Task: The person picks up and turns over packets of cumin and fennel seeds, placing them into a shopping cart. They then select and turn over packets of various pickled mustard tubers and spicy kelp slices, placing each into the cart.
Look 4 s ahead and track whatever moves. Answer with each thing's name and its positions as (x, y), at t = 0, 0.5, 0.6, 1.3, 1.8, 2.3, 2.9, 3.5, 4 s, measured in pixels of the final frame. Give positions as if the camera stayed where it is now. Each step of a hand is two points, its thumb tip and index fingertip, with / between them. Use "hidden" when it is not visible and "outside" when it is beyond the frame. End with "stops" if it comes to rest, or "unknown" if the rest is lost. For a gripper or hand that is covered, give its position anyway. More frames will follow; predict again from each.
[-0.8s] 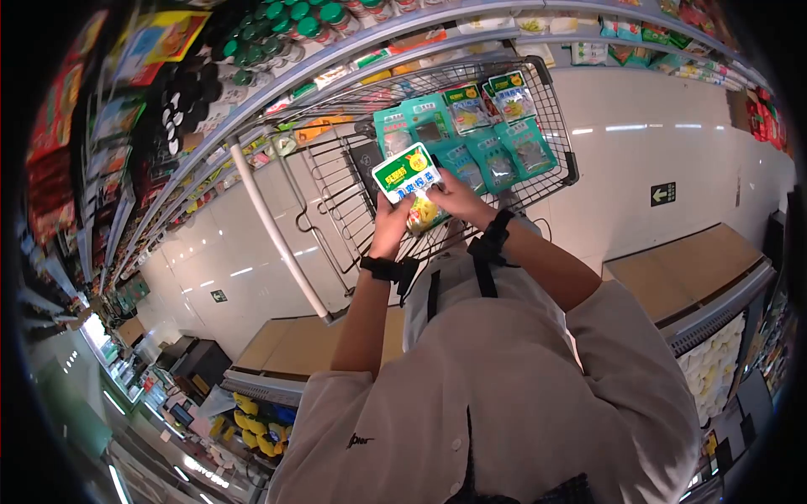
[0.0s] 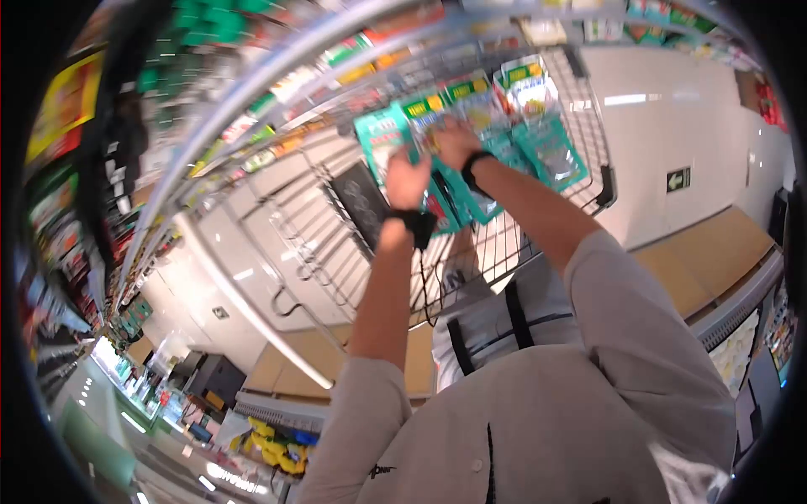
bunch of white spicy kelp slice packets: hidden hidden hidden hidden hidden hidden (449, 387) (474, 381) (587, 434)
left hand: (426, 155)/(408, 145) (309, 358)/(302, 334) (243, 501)/(226, 486) unknown
right hand: (435, 143)/(432, 133) (528, 231)/(518, 212) (561, 220)/(547, 183) unknown

